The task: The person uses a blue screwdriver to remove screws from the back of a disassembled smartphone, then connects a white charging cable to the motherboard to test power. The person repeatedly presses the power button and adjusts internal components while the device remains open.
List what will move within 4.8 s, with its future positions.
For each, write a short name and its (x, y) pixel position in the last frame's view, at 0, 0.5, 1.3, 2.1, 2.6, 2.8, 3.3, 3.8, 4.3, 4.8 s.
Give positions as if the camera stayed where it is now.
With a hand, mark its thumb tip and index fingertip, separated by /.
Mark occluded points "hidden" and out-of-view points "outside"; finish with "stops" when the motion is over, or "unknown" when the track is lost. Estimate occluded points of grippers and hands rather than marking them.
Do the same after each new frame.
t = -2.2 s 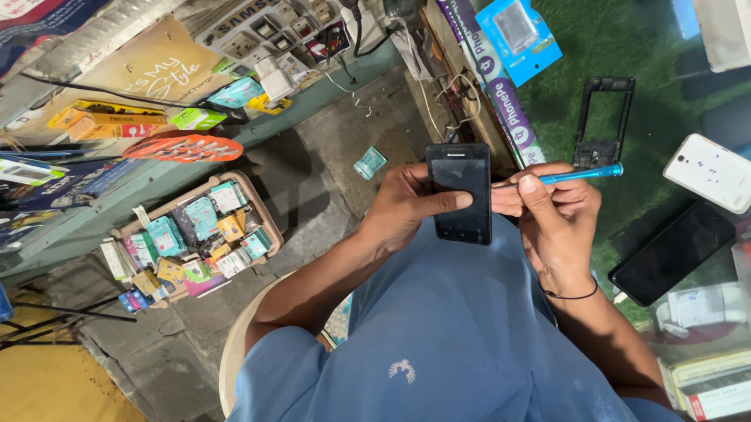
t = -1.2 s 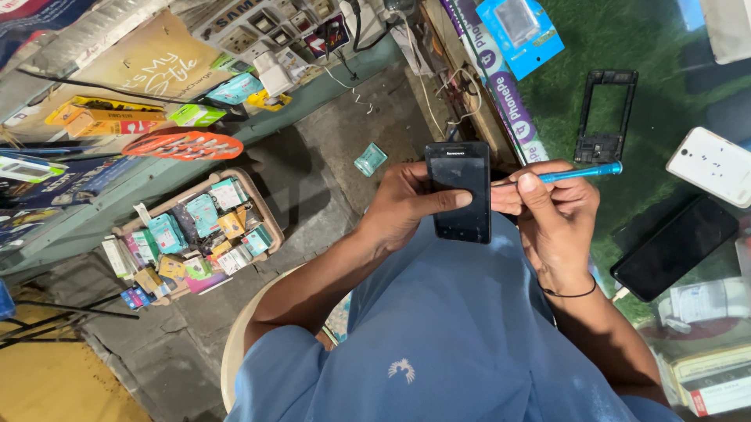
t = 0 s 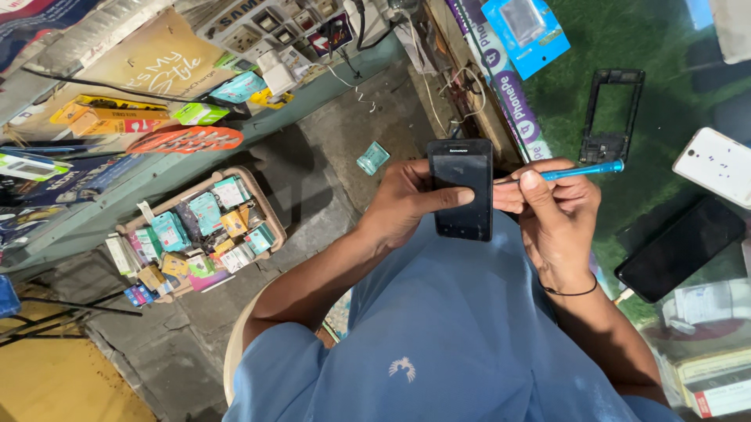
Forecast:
black smartphone with open back: (461, 190) (458, 189) (457, 187) (481, 203) (484, 203) (483, 199) (474, 193) (459, 195) (455, 197) (463, 195)
blue screwdriver: (566, 173) (561, 171) (559, 170) (585, 190) (590, 191) (590, 187) (579, 183) (560, 187) (574, 188) (551, 197)
left hand: (465, 199)/(469, 176) (461, 198)/(466, 175) (460, 197)/(465, 173) (483, 212)/(488, 191) (487, 213)/(493, 190) (486, 210)/(492, 187) (476, 204)/(483, 180) (460, 204)/(467, 185) (454, 205)/(460, 187) (461, 204)/(466, 188)
right hand: (530, 174)/(523, 176) (526, 172)/(519, 172) (525, 171)/(518, 170) (554, 191)/(545, 192) (558, 193)/(550, 192) (557, 189)/(549, 188) (546, 184)/(538, 184) (530, 187)/(523, 187) (571, 182)/(549, 182) (545, 197)/(531, 202)

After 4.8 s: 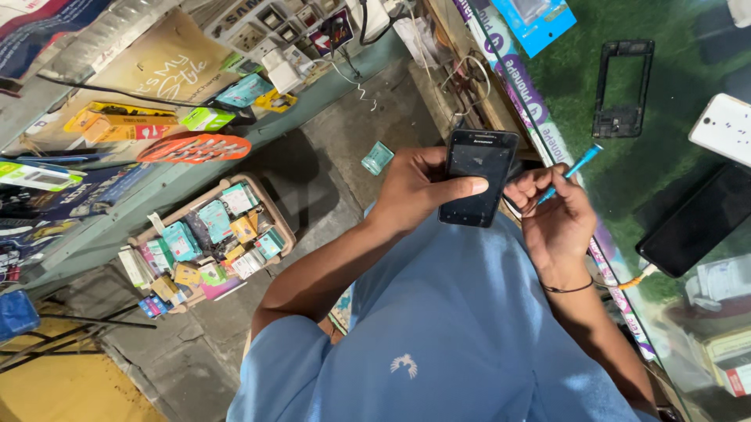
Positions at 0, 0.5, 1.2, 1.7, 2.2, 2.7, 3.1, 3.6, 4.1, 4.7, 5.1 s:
black smartphone with open back: (476, 178) (487, 175) (488, 161) (487, 164) (492, 187) (512, 194) (526, 204) (535, 216) (536, 174) (538, 181) (533, 187)
blue screwdriver: (566, 176) (529, 167) (527, 156) (544, 169) (551, 214) (550, 255) (553, 275) (559, 289) (591, 200) stops
white charging cable: (351, 81) (351, 81) (351, 81) (351, 81) (311, 69) (336, 150) (350, 153) (359, 157) (331, 130) (393, 94) (385, 100)
left hand: (475, 186)/(479, 171) (487, 182)/(490, 169) (488, 172)/(486, 155) (425, 152)/(406, 95) (349, 71)/(343, 58) (385, 218)/(381, 216) (394, 243)/(390, 241) (401, 253)/(396, 253) (397, 156)/(394, 154) (483, 178)/(511, 159) (490, 177)/(518, 161)
right hand: (559, 176)/(546, 183) (488, 194)/(496, 164) (486, 177)/(490, 159) (486, 175)/(514, 176) (504, 181)/(517, 170) (530, 205)/(547, 183) (554, 211)/(553, 199) (572, 224)/(561, 215) (547, 176)/(563, 169) (523, 179)/(545, 165) (521, 186)/(543, 169)

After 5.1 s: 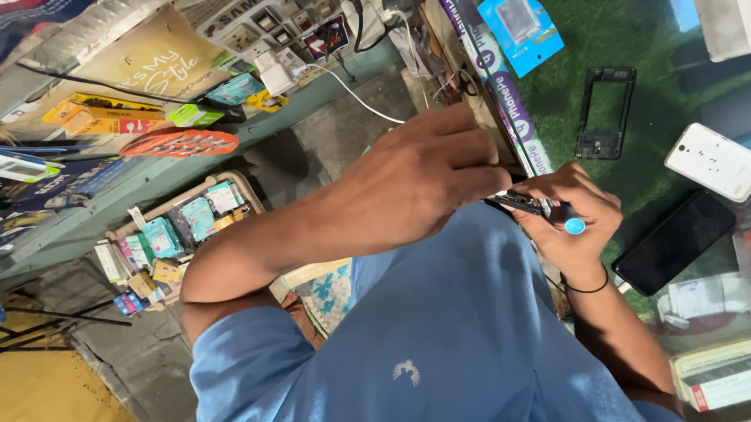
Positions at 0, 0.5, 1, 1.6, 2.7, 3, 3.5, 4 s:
black smartphone with open back: (516, 203) (524, 204) (529, 204) (531, 206) (482, 207) (468, 208) (467, 198) (466, 189)
blue screwdriver: (570, 219) (571, 221) (574, 220) (573, 218) (541, 199) (524, 190) (516, 170) (516, 160)
white charging cable: (375, 111) (364, 120) (400, 114) (404, 111) (375, 112) (363, 108) (413, 58) (418, 48)
left hand: (475, 194)/(502, 180) (483, 208)/(484, 188) (485, 206)/(490, 189) (488, 211)/(495, 190) (463, 186)/(468, 181) (453, 172)/(448, 170) (447, 158)/(448, 152) (446, 151)/(455, 142)
right hand: (505, 201)/(526, 186) (505, 201)/(525, 184) (508, 202)/(529, 183) (508, 203)/(529, 187) (487, 222)/(497, 212) (476, 223)/(487, 212) (475, 210)/(482, 195) (476, 202)/(484, 188)

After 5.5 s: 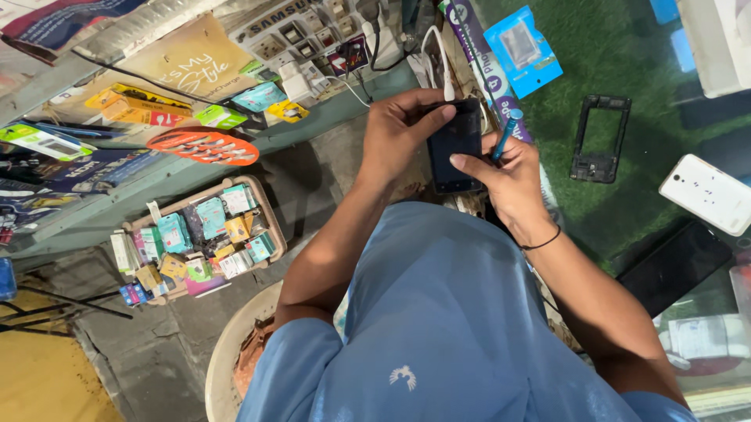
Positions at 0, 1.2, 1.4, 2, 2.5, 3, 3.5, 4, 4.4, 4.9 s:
left hand: (449, 112)/(451, 97) (450, 112)/(450, 82) (451, 112)/(450, 84) (456, 107)/(454, 83) stops

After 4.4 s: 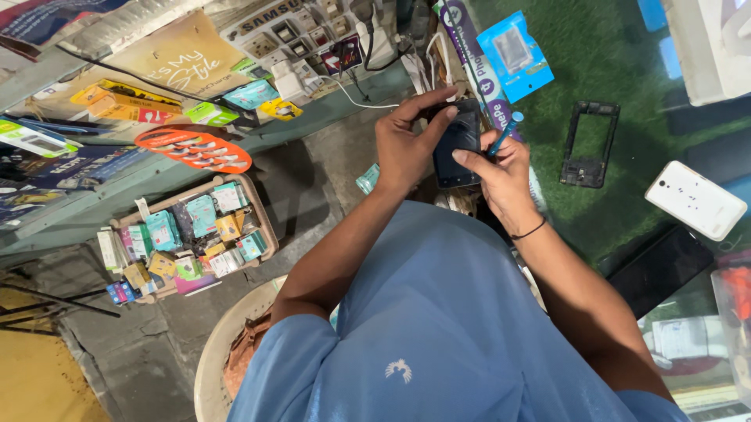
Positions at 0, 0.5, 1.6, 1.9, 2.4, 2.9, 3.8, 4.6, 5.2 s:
blue screwdriver: (503, 135) (503, 135) (501, 135) (501, 135) (501, 135) (501, 135) (502, 135) (499, 139) (452, 176)
white charging cable: (429, 49) (430, 49) (428, 53) (428, 55) (428, 55) (430, 53) (429, 54) (428, 53) (410, 49)
left hand: (452, 112)/(450, 89) (451, 113)/(451, 89) (449, 109)/(448, 86) (450, 109)/(449, 86) (449, 109)/(447, 86) (447, 108)/(446, 85) (448, 109)/(447, 86) (443, 113)/(442, 92) (422, 133)/(412, 91)

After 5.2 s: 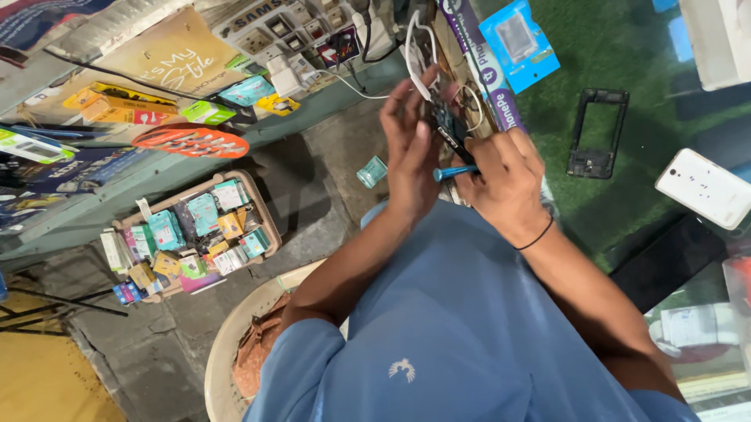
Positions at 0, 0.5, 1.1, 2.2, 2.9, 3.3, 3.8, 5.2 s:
black smartphone with open back: (452, 131) (451, 120) (453, 128) (480, 179) (488, 184) (491, 187) (495, 189) (495, 182)
blue screwdriver: (456, 171) (444, 176) (447, 184) (523, 188) (533, 208) (534, 205) (538, 209) (528, 213)
white charging cable: (411, 41) (371, 57) (381, 53) (452, 87) (458, 89) (459, 91) (461, 93) (467, 97)
left hand: (425, 128)/(413, 84) (456, 135)/(445, 94) (456, 138)/(453, 99) (479, 194)/(479, 147) (486, 206)/(485, 163) (489, 211)/(486, 163) (491, 215)/(488, 166) (490, 199)/(481, 178)
right hand: (461, 156)/(469, 146) (468, 154)/(462, 142) (461, 165)/(463, 149) (474, 217)/(493, 129) (475, 222)/(510, 137) (479, 227)/(515, 139) (483, 230)/(519, 142) (469, 227)/(527, 142)

